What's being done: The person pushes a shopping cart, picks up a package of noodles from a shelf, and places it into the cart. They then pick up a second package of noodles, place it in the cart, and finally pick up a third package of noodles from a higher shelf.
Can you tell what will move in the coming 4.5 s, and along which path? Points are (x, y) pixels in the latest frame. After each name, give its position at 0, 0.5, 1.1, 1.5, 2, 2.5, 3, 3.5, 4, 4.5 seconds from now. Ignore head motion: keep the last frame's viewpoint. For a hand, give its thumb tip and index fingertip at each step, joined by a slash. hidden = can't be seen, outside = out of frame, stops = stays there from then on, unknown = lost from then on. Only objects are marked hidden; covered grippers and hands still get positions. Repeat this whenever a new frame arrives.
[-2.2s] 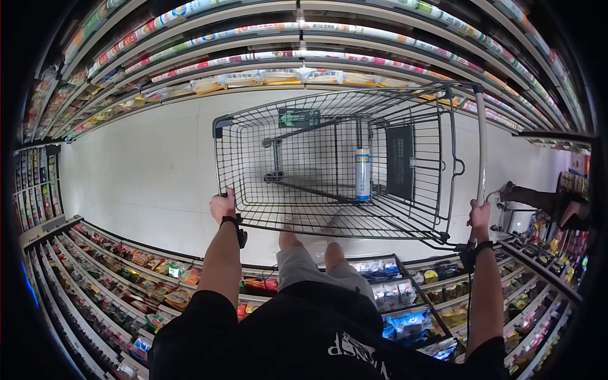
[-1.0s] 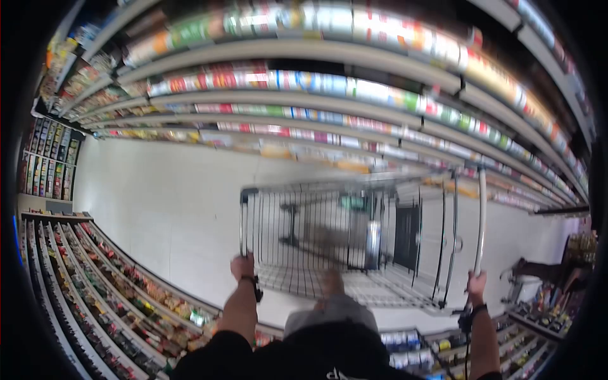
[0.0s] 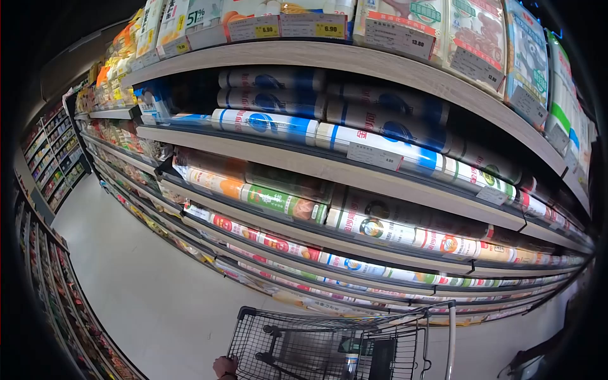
black wire shopping cart: (334, 350) (289, 340) (248, 337) (220, 332) (195, 311) (179, 287) (185, 286) (182, 282) (184, 284) (192, 289)
left hand: (235, 356)/(231, 363) (201, 337)/(197, 342) (175, 318)/(168, 320) (160, 305)/(155, 307) (145, 289)/(140, 292) (135, 273)/(132, 277) (137, 266)/(134, 270) (138, 265)/(135, 269) (140, 267)/(136, 271) (144, 272)/(141, 276)
right hand: outside outside outside outside outside (253, 364)/(252, 368) (267, 372)/(270, 376) (252, 363)/(251, 369) (254, 365)/(255, 371) (267, 370)/(267, 376)

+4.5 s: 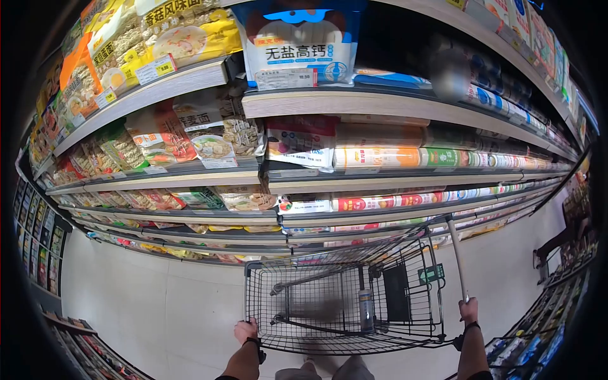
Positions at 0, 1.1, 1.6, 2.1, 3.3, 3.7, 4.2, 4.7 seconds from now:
black wire shopping cart: (346, 295) (412, 286) (429, 273) (438, 265) (477, 254) (481, 258) (486, 263) (493, 264)
left hand: (251, 319)/(248, 327) (311, 322)/(305, 329) (331, 305)/(335, 313) (356, 291)/(350, 299) (423, 277)/(420, 287) (426, 283)/(424, 291) (431, 292)/(428, 300) (438, 299)/(436, 307)
right hand: (462, 303)/(464, 308) (495, 285)/(496, 289) (507, 278)/(506, 281) (513, 272)/(513, 276) (528, 261)/(529, 261) (531, 262)/(533, 263) (533, 260)/(534, 259) (536, 255)/(536, 257)

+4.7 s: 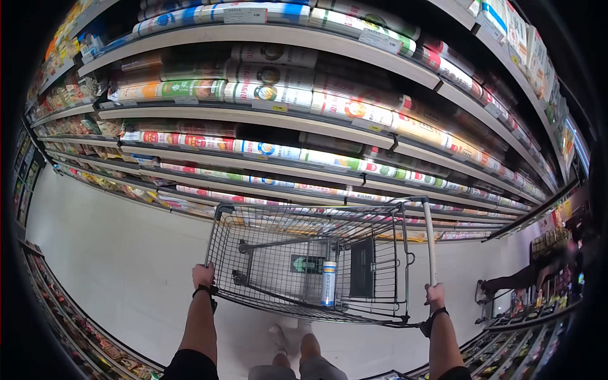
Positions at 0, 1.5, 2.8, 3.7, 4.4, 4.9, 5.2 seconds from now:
black wire shopping cart: (313, 263) (386, 254) (408, 246) (434, 244) (456, 243) (465, 244) (473, 244)
left hand: (210, 264)/(210, 273) (283, 256)/(274, 263) (317, 247)/(312, 257) (360, 253)/(355, 262) (398, 249)/(392, 256) (415, 249)/(410, 256) (427, 249)/(421, 256)
right hand: (427, 287)/(428, 291) (466, 272)/(467, 278) (477, 270)/(479, 274) (491, 267)/(492, 271) (502, 261)/(503, 265) (506, 259)/(507, 263) (511, 255)/(511, 259)

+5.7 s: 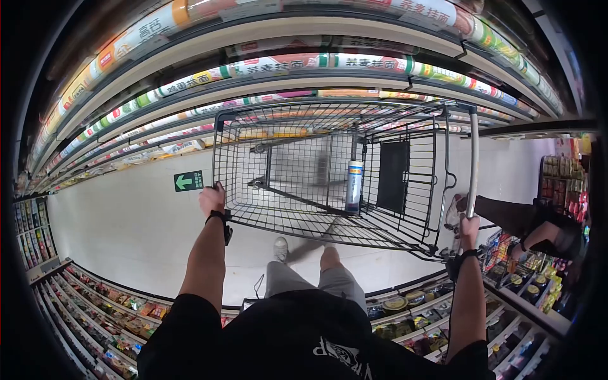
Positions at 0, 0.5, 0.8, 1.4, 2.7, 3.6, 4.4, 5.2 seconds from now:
black wire shopping cart: (334, 173) (370, 168) (378, 168) (390, 166) (427, 159) (442, 157) (460, 158) (469, 158)
left hand: (219, 185)/(216, 194) (245, 180)/(238, 190) (253, 180)/(247, 190) (264, 179)/(257, 189) (321, 174)/(316, 186) (349, 170)/(343, 182) (379, 167)/(371, 178) (397, 166)/(390, 177)
right hand: (463, 214)/(464, 221) (478, 210)/(477, 217) (481, 209)/(481, 215) (487, 206)/(487, 213) (505, 200)/(505, 207) (509, 199)/(509, 205) (516, 195)/(516, 201) (520, 192)/(520, 198)

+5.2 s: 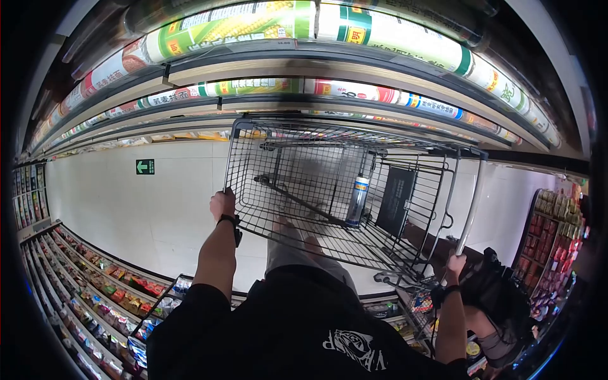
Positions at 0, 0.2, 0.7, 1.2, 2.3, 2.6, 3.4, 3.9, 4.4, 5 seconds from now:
black wire shopping cart: (342, 192) (336, 190) (307, 187) (282, 192) (216, 204) (205, 205) (167, 197) (146, 191) (136, 192) (134, 190)
left hand: (227, 189)/(226, 198) (222, 188)/(221, 197) (199, 187)/(199, 195) (182, 185)/(183, 194) (147, 197)/(147, 204) (143, 198)/(143, 204) (124, 190)/(124, 196) (113, 187)/(113, 193) (107, 188)/(108, 193) (107, 188)/(107, 193)
right hand: (452, 251)/(450, 258) (449, 251)/(447, 259) (429, 254)/(428, 262) (407, 265)/(406, 272) (353, 268)/(359, 277) (345, 270)/(343, 282) (270, 269)/(267, 280) (227, 262)/(226, 270) (202, 256)/(202, 264) (198, 252)/(196, 261)

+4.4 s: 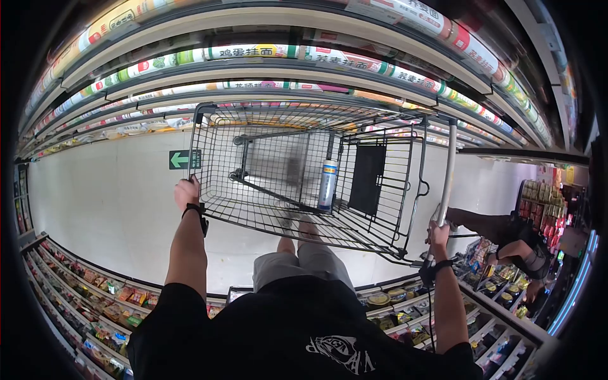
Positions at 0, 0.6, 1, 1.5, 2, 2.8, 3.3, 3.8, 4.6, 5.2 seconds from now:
black wire shopping cart: (312, 174) (302, 172) (310, 169) (339, 170) (367, 172) (382, 178) (375, 176) (346, 175) (294, 174) (305, 172)
left hand: (193, 176)/(189, 185) (189, 177)/(186, 186) (196, 176)/(193, 185) (218, 175)/(213, 184) (245, 177)/(239, 186) (270, 189)/(264, 199) (257, 185)/(250, 194) (224, 183)/(220, 193) (182, 187)/(179, 196) (191, 187)/(188, 196)
right hand: (432, 223)/(433, 229) (428, 221)/(428, 229) (432, 221)/(432, 228) (446, 219)/(446, 227) (456, 217)/(458, 225) (464, 217)/(465, 224) (462, 216)/(463, 224) (449, 219)/(448, 224) (419, 223)/(420, 231) (427, 221)/(428, 229)

